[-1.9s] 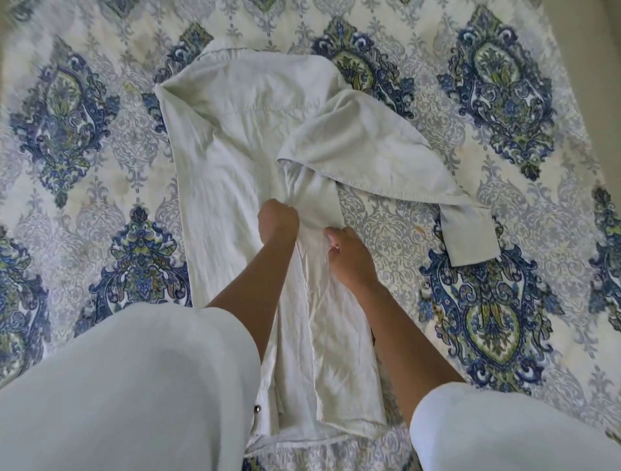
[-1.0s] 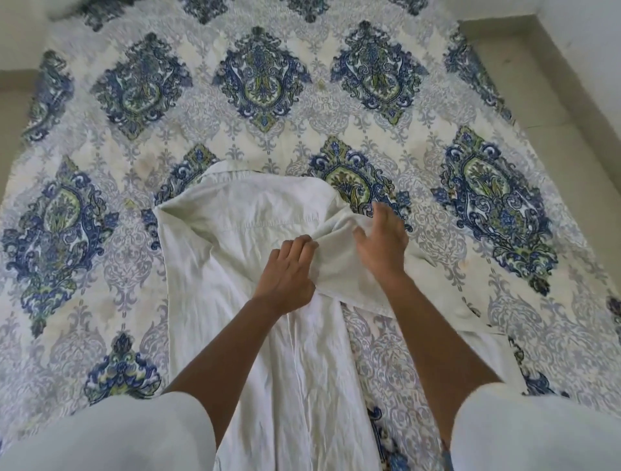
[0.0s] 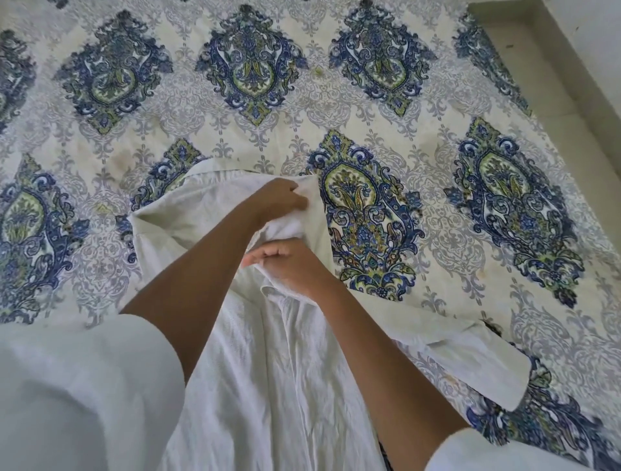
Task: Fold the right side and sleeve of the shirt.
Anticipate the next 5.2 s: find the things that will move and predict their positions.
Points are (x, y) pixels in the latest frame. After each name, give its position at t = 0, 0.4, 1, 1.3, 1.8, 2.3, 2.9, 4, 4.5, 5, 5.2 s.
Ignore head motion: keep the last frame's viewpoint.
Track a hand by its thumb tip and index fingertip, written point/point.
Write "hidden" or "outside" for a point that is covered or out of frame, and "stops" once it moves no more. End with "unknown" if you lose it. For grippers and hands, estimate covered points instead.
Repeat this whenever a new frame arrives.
white long-sleeved shirt: (262, 320) (260, 317) (261, 333) (263, 352) (267, 391) (259, 412) (256, 394) outside outside (238, 464) (240, 446)
left hand: (307, 203)/(295, 205) (287, 191)/(290, 184) (266, 243)/(267, 225) (259, 303)/(273, 283) (344, 362)/(343, 361) (340, 390)/(348, 387) (299, 374)/(309, 375) outside outside outside outside
right hand: (265, 260)/(244, 262) (320, 219)/(322, 218) (335, 272)/(336, 267) (378, 324)/(381, 294) (411, 346)/(418, 333) (338, 403)/(335, 379) (386, 395)/(381, 376) outside outside outside outside

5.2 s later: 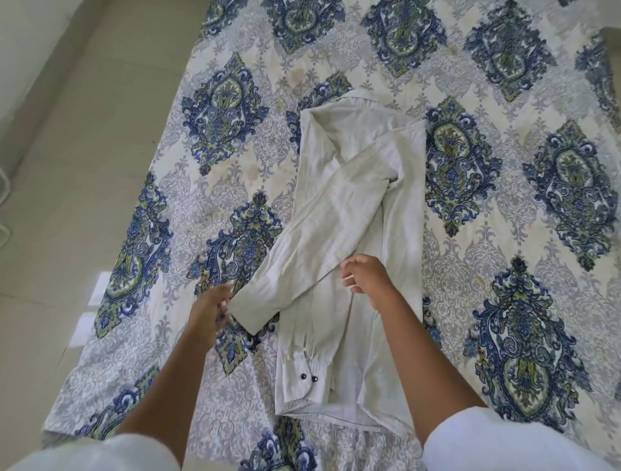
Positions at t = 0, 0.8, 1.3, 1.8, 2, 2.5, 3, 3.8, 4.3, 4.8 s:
white long-sleeved shirt: (351, 251) (347, 248) (355, 233) (358, 221) (355, 219) (355, 219) (355, 220) (350, 237) (353, 244) (369, 253)
left hand: (230, 288)/(231, 289) (237, 269)/(234, 272) (336, 174)/(323, 178) (371, 147)/(371, 148) (375, 130)/(376, 136) (377, 135)/(365, 136) (343, 141)/(338, 142) (262, 243)/(244, 245) (333, 230)/(335, 222) (453, 381)/(467, 346)
right hand: (347, 268)/(341, 267) (347, 238)/(345, 236) (402, 193)/(394, 187) (415, 149)/(410, 141) (412, 143)/(410, 134) (410, 135)/(421, 124) (379, 203)/(383, 192) (368, 188)/(364, 185) (347, 189)/(324, 214) (452, 325)/(459, 330)

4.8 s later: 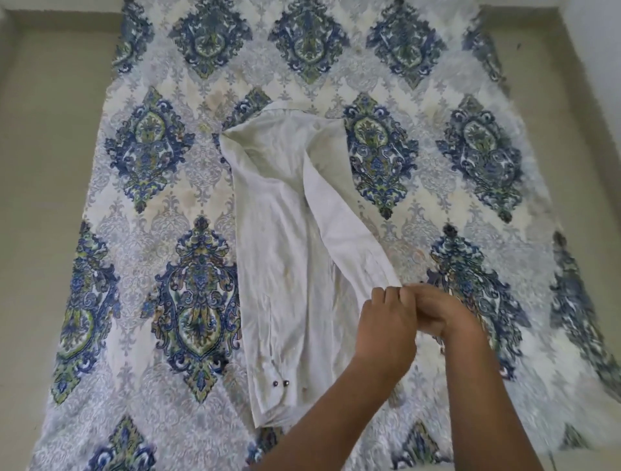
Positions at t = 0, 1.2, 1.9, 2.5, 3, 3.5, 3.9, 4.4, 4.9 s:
white long-sleeved shirt: (303, 253) (310, 244) (307, 242) (301, 233) (297, 225) (297, 218) stops
left hand: (395, 350)/(401, 316) (287, 259)/(297, 239) (298, 235)/(300, 219) (302, 197)/(303, 195) (299, 184)/(295, 190) (327, 209)/(317, 192) (314, 181)/(302, 173) (306, 181)/(304, 175) (317, 207)/(312, 189)
right hand: (390, 300)/(392, 303) (355, 369)/(355, 356) (359, 323)/(364, 326) (340, 188)/(339, 191) (338, 141)/(338, 147) (325, 155)/(323, 149) (335, 130)/(342, 130) (330, 138)/(334, 133) (317, 154)/(328, 135)

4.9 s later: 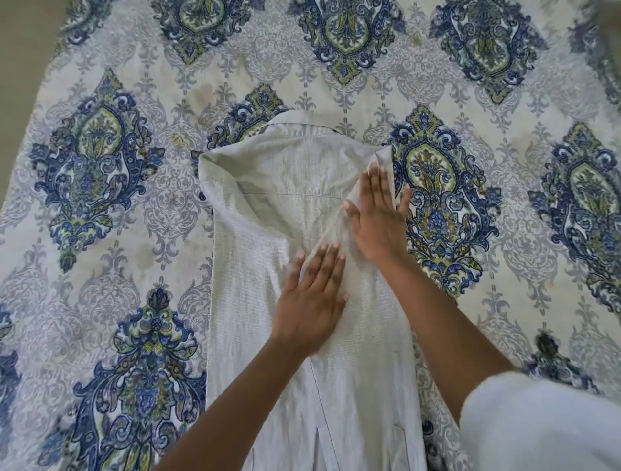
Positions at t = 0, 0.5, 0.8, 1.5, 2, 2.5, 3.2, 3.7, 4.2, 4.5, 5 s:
white long-sleeved shirt: (310, 296) (312, 304) (310, 294) (309, 291) (315, 289) (318, 284) (311, 290) (313, 289) (311, 290) (317, 290) (314, 319)
left hand: (343, 290)/(337, 255) (298, 288)/(302, 264) (195, 213)/(195, 201) (234, 215)/(237, 213) (234, 217)/(240, 224) (229, 167)/(231, 173) (247, 176)/(245, 178) (239, 172)/(233, 173) (225, 186)/(230, 169) (268, 216)/(260, 182) (297, 330)/(284, 288)
right hand: (349, 200)/(368, 170) (297, 230)/(302, 219) (236, 220)/(248, 212) (219, 167)/(236, 166) (246, 168)/(256, 174) (251, 164)/(257, 169) (279, 216)/(291, 217) (290, 237)/(302, 246) (239, 276)/(246, 246) (240, 265)/(271, 228) (300, 310)/(305, 269)

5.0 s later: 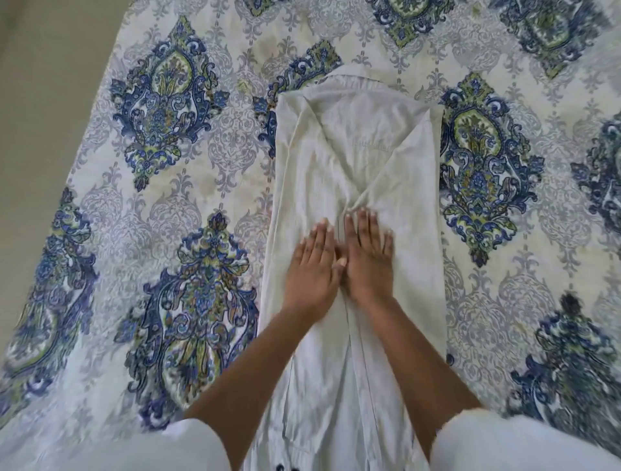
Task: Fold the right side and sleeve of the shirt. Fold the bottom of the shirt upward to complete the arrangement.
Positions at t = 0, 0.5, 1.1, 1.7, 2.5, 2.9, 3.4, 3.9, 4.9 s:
white long-sleeved shirt: (354, 254) (353, 282) (357, 299) (357, 298) (355, 300) (355, 306) (358, 269) (359, 247) (358, 234)
left hand: (341, 258)/(330, 224) (322, 400)/(310, 357) (328, 408)/(315, 357) (319, 454)/(312, 396) (247, 415)/(293, 399) (254, 409)/(303, 400) (273, 339)/(284, 343) (296, 320)/(293, 302) (286, 285)/(289, 280)
right hand: (342, 247)/(349, 211) (348, 375)/(363, 342) (384, 421)/(402, 380) (389, 441)/(401, 397) (446, 434)/(406, 404) (437, 428)/(396, 402) (428, 366)/(414, 368) (418, 342)/(417, 320) (414, 289)/(413, 282)

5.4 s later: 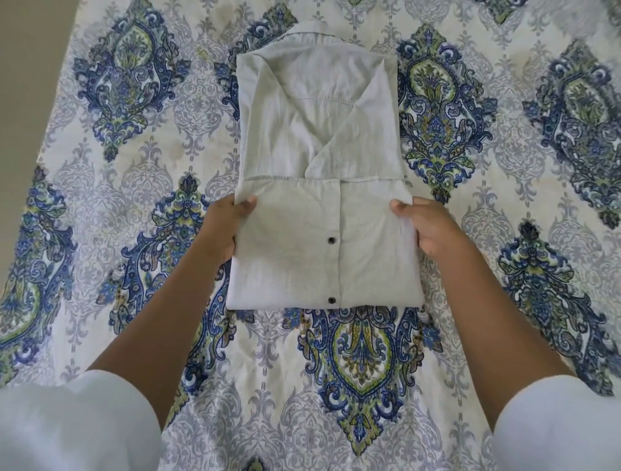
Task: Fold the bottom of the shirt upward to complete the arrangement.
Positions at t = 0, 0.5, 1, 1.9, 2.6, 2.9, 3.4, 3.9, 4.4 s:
left hand: (256, 199)/(258, 199) (250, 194)/(237, 186) (259, 188)/(243, 181) (311, 176)/(311, 173) (320, 165)/(318, 161) (321, 165)/(322, 161) (351, 215)/(349, 181) (315, 252)/(306, 215) (224, 232)/(257, 193)
right hand: (386, 204)/(388, 204) (404, 193)/(400, 193) (398, 179)/(393, 192) (348, 178)/(342, 175) (340, 171)/(334, 170) (374, 168)/(376, 158) (399, 185)/(399, 181) (357, 251)/(372, 220) (417, 232)/(386, 192)

